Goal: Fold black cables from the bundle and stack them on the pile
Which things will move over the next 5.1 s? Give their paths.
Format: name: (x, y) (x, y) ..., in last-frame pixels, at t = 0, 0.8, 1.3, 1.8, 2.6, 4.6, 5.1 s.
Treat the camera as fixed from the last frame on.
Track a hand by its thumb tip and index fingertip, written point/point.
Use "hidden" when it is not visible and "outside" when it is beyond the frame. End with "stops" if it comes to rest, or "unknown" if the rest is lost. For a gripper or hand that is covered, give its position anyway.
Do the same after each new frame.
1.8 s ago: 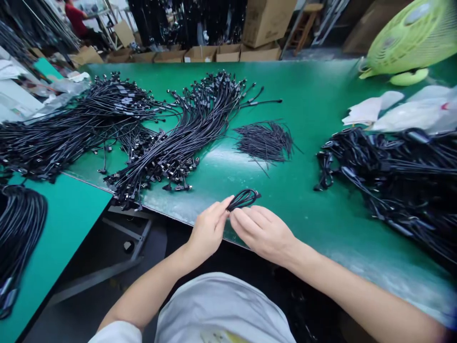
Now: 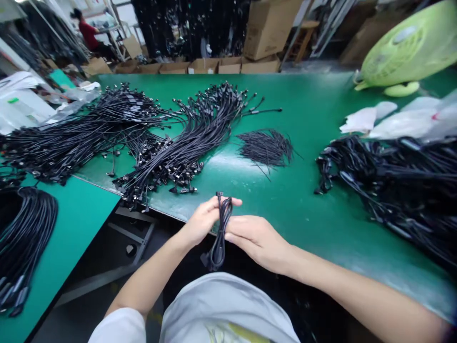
black cable: (221, 233) (231, 212) (236, 202) (238, 206) outside outside hidden
left hand: (226, 207)/(242, 207) (237, 208)/(236, 201) (223, 195)/(226, 185) (226, 205)/(235, 195) (224, 213)/(226, 208) unknown
right hand: (228, 228)/(237, 242) (238, 213)/(239, 227) (237, 216)/(235, 202) (240, 216)/(231, 220) outside outside unknown

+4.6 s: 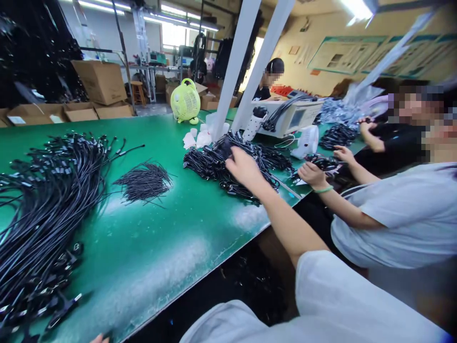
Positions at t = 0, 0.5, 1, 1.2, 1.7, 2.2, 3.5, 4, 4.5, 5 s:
black cable: hidden hidden hidden hidden outside (43, 341) (108, 285) (125, 300) (148, 312) (155, 318)

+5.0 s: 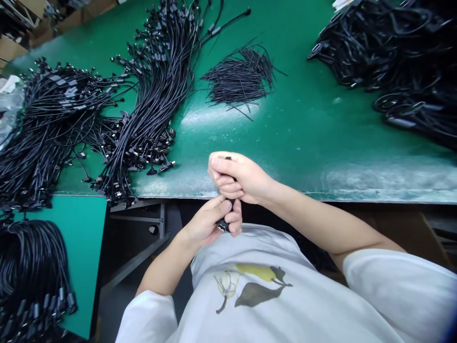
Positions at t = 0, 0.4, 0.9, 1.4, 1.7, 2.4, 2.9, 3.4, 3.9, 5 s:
black cable: (226, 200) (237, 197) (235, 185) (207, 162) (211, 163) (221, 182) (215, 171) (221, 153) (214, 177) (263, 177)
left hand: (234, 202)/(239, 210) (237, 191)/(247, 204) (229, 186)/(233, 187) (203, 162)/(210, 173) (210, 162)/(217, 163) (218, 181)/(218, 164) (221, 188)/(216, 162) (215, 190)/(236, 190) (224, 190)/(240, 191) (245, 181)/(248, 157)
right hand: (209, 160)/(219, 174) (227, 144)/(232, 169) (237, 190)/(241, 189) (246, 100)/(252, 98) (247, 124)/(249, 126) (223, 190)/(219, 188) (220, 178)/(227, 182) (221, 163)/(231, 175) (223, 172)/(230, 183) (285, 166)/(289, 164)

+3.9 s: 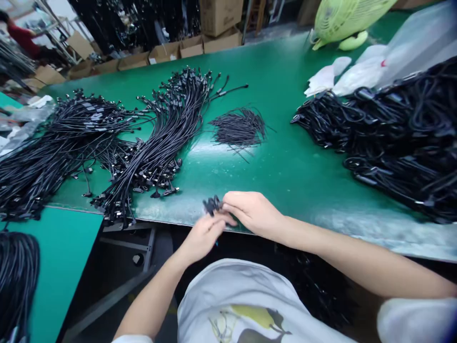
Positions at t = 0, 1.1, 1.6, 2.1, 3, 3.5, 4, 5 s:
black cable: (216, 207) (259, 212) hidden hidden hidden hidden hidden hidden
black cable: hidden hidden hidden hidden (182, 211) (163, 182) (174, 182) (169, 189)
left hand: (224, 220)/(239, 223) (243, 214)/(246, 192) (183, 190)/(187, 180) (129, 167)/(135, 166) (157, 198)/(167, 191) (132, 200)/(144, 192) (149, 198)/(160, 198) (130, 207)/(136, 200)
right hand: (224, 203)/(230, 214) (278, 205)/(282, 203) unknown

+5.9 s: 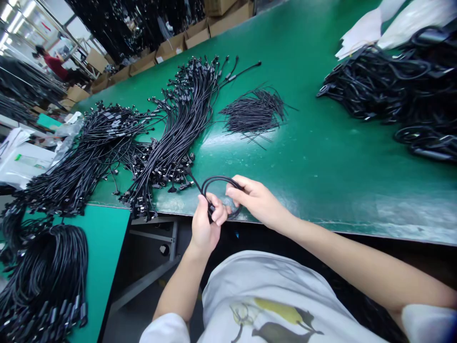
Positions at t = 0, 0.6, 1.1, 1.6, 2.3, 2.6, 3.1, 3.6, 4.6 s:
black cable: (218, 193) (237, 214) (240, 222) (255, 212) (256, 213) (232, 183) (237, 183) (239, 194) (228, 199)
black twist tie: (291, 107) (291, 107) (291, 107) (291, 107) (291, 107) (286, 109) (243, 191) hidden hidden
left hand: (207, 195)/(222, 209) (243, 233)/(252, 235) (242, 221)/(250, 235) (251, 219)/(254, 232) (255, 210)/(254, 224) (234, 183)/(236, 194) (236, 185)/(243, 181) (232, 203)/(240, 193) (223, 205)/(237, 204)
right hand: (225, 186)/(231, 194) (223, 189)/(225, 187) (223, 186)/(225, 191) (240, 188)/(246, 196) (259, 198)/(265, 201) (294, 104)/(298, 107) (246, 193)/(240, 193) (233, 215)/(229, 209) (230, 188)/(240, 199)

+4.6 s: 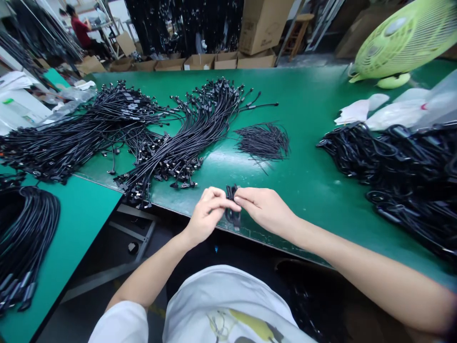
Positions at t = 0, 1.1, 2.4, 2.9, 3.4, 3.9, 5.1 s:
black cable: (233, 205) (221, 205) (238, 224) (240, 205) (240, 200) (243, 208) hidden
left hand: (229, 209)/(242, 211) (227, 206)/(233, 204) (225, 222)/(231, 219) (230, 205)/(224, 193) (241, 202)/(232, 192) (244, 211)/(239, 199) (164, 151)/(164, 150)
right hand: (237, 196)/(242, 208) (233, 212)/(234, 217) (239, 233)/(245, 228) (251, 208)/(260, 212) (247, 204)/(245, 206) (238, 210)/(239, 199) (292, 139)/(280, 143)

